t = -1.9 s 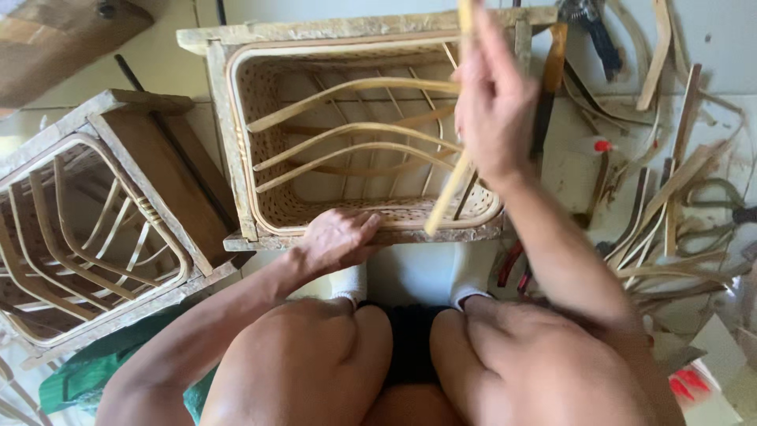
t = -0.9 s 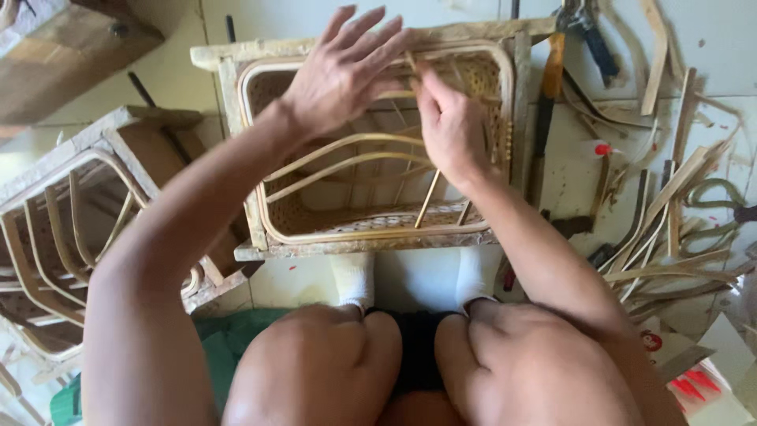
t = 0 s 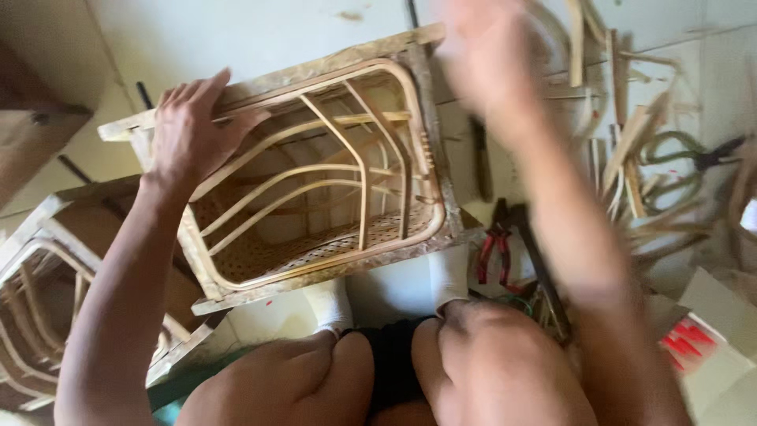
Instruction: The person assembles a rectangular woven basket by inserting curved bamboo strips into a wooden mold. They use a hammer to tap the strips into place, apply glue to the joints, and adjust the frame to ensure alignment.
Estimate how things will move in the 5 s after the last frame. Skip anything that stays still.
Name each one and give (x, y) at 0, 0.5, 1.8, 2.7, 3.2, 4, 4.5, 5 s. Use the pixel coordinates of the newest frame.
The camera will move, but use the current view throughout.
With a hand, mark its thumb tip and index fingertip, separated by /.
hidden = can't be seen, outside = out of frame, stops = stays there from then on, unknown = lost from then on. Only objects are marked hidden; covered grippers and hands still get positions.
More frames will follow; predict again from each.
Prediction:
wooden mold with woven basket: (302, 175) (316, 172) (323, 188) (317, 182) (309, 176) (340, 153) stops
short curved bamboo strip: hidden hidden (342, 191) (338, 189) (355, 154) stops
short curved bamboo strip: hidden hidden hidden hidden hidden (339, 160) (331, 163) (343, 178)
left hand: (269, 113)/(254, 81) (256, 118)/(220, 102) (283, 138)/(269, 95) (270, 114)/(289, 96) (286, 303)/(275, 265) (312, 294)/(299, 262) (310, 292)/(296, 267) (240, 116)/(268, 89)
right hand: (450, 40)/(459, 41) (503, 78)/(505, 51) (301, 145)/(296, 123) (296, 156)/(294, 123) outside (308, 127)/(297, 91) (296, 137)/(287, 106) (288, 138)/(282, 113)

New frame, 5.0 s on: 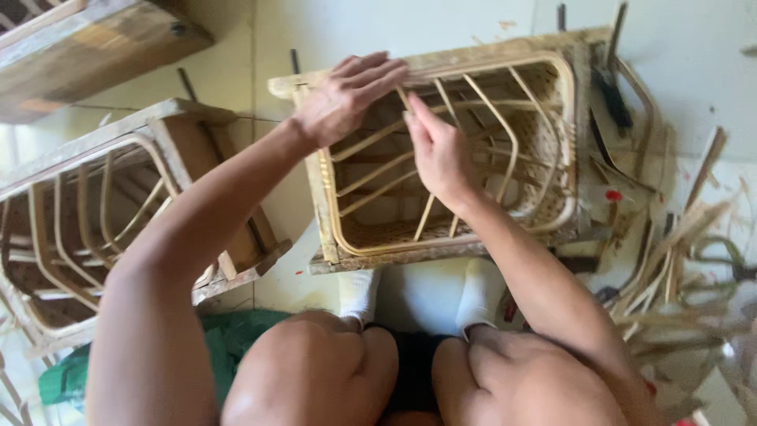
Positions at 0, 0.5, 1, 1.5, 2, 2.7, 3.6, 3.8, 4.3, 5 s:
wooden mold with woven basket: (447, 151) (447, 151) (444, 152) (415, 170) (416, 154) (444, 147) (439, 162) (423, 162) (437, 166) (434, 157)
short curved bamboo strip: hidden hidden (623, 75) (496, 140) (383, 157) (392, 160) (389, 166) stops
hammer: (576, 266) (576, 266) (576, 266) (576, 266) (576, 266) (576, 266) (567, 307) (557, 289) (613, 330) (460, 278)
left hand: (365, 84)/(406, 69) (371, 107)/(388, 81) (324, 247)/(319, 227) (324, 249)/(298, 208) (347, 274)/(344, 241) (332, 86)/(364, 67) (365, 279)/(379, 251) (362, 274)/(374, 248) (352, 279)/(363, 258) (343, 273)/(360, 253)
right hand: (410, 117)/(410, 94) (414, 124)/(425, 95) (572, 127)/(582, 95) (469, 114)/(465, 72) (360, 122)/(359, 92) (383, 128)/(380, 97) (554, 319)/(569, 322) (521, 390)/(535, 381) (544, 409)/(537, 375) (461, 286)/(445, 254)

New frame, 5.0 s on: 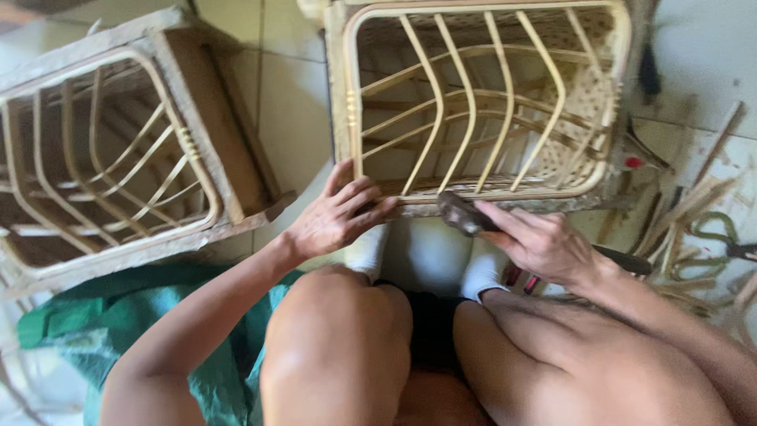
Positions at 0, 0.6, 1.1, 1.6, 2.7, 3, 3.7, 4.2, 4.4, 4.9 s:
wooden mold with woven basket: (485, 101) (471, 111) (488, 100) (490, 96) (476, 101) (467, 97) (450, 27) (451, 33) (466, 46) (473, 63)
hammer: (497, 227) (599, 236) (578, 238) (388, 201) outside outside outside (606, 147) (615, 159) (609, 143)
left hand: (370, 221)/(395, 198) (370, 219)/(399, 199) (369, 195)/(368, 161) (305, 153)/(314, 139) (360, 162)/(313, 106) (348, 158)/(309, 99) (362, 96)/(316, 68) (370, 20)/outside (380, 15)/outside (385, 152)/(367, 112)
right hand: (494, 237)/(485, 202) (582, 246)/(587, 224) (565, 242)/(569, 216) (394, 216)/(380, 178) (405, 5)/(401, 0) outside (635, 7)/(639, 28) (589, 149)/(581, 158) (597, 162)/(583, 163) (587, 154)/(578, 157)

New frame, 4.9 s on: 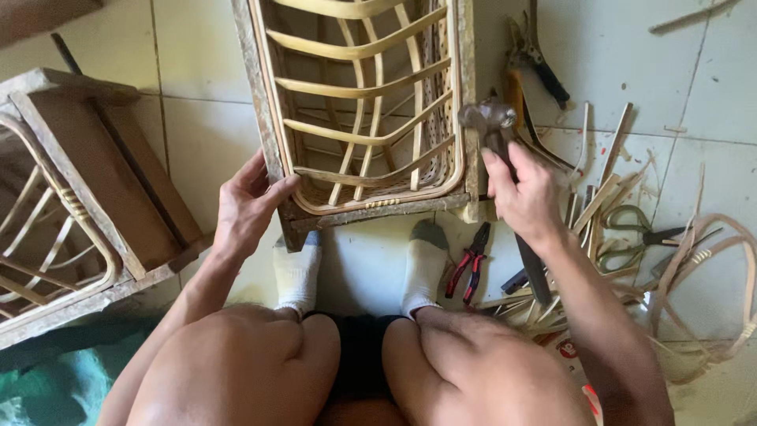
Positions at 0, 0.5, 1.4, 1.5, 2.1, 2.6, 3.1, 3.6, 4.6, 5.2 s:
wooden mold with woven basket: (361, 85) (368, 90) (367, 98) (363, 94) (358, 91) (366, 85) (312, 43) (325, 51) (344, 58) (357, 85)
hammer: (499, 151) (511, 160) (496, 222) (513, 212) (467, 230) (323, 235) (309, 104) outside outside (488, 232)
left hand: (294, 182)/(275, 142) (298, 186)/(276, 145) (295, 185)/(273, 144) (293, 186)/(274, 146) (268, 173)/(271, 149) (220, 171)/(281, 160) (310, 236)/(294, 198) (312, 228)/(310, 181) (305, 232)/(310, 185) (292, 223)/(339, 203)
right hand: (492, 161)/(487, 164) (501, 170)/(495, 179) (492, 233)/(486, 225) (498, 227)/(492, 228) (464, 242)/(458, 236) (327, 246)/(310, 208) (297, 126)/(307, 140) outside outside (488, 247)/(487, 227)

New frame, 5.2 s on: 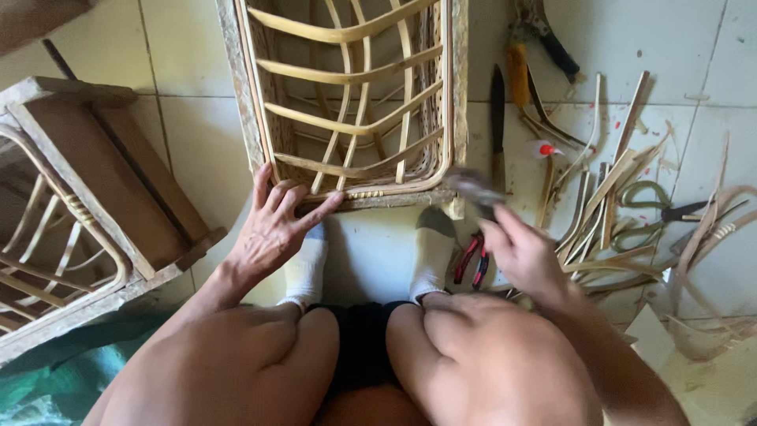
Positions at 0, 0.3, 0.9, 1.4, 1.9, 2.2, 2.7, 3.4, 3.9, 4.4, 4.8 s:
wooden mold with woven basket: (349, 73) (347, 75) (348, 77) (348, 64) (346, 60) (353, 62) (347, 57) (355, 69) (354, 72) (333, 56) (337, 72)
long curved bamboo strip: (409, 73) (409, 73) (409, 73) (409, 73) (409, 73) (409, 73) (407, 76) (404, 79) outside outside (484, 39)
hammer: (494, 215) (457, 223) (520, 207) (523, 194) (508, 238) (510, 247) (497, 254) stops
left hand: (297, 218)/(341, 195) (300, 215)/(340, 199) (280, 204)/(249, 160) (270, 199)/(258, 165) (269, 191)/(257, 155) (233, 130)/(227, 108) outside outside outside (322, 177)/(329, 169) (357, 226)/(366, 193)
right hand: (496, 230)/(494, 209) (455, 240)/(454, 213) (510, 216)/(502, 224) (515, 205)/(525, 190) (463, 305)/(460, 281) (472, 320)/(465, 301) (523, 130)/(525, 124) outside outside outside (440, 59)/(451, 77)

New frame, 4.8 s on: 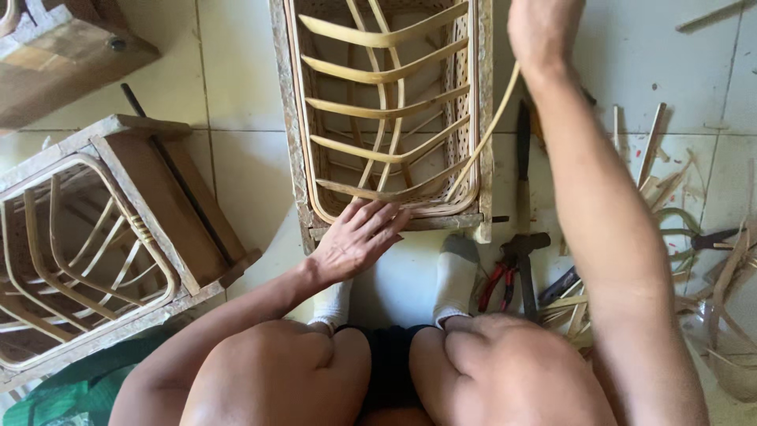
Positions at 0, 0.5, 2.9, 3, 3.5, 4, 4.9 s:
wooden mold with woven basket: (384, 101) (381, 95) (387, 110) (385, 117) (398, 123) (384, 127) (392, 121)
long curved bamboo strip: (517, 71) (498, 76) (453, 95) (458, 111) stops
small glue bottle with red cap: (574, 196) (574, 196) (574, 196) (574, 196) (574, 196) (591, 230) (643, 168)
left hand: (396, 240)/(407, 209) (388, 240)/(407, 217) outside outside (331, 187)/(335, 177) (368, 276)/(367, 241) (365, 268)/(368, 234)
right hand: (480, 89)/(488, 104) outside/(498, 3) (446, 9)/outside (512, 45)/(524, 12) (614, 282)/(620, 271) (562, 230)/(596, 219) (608, 166)/(622, 155)

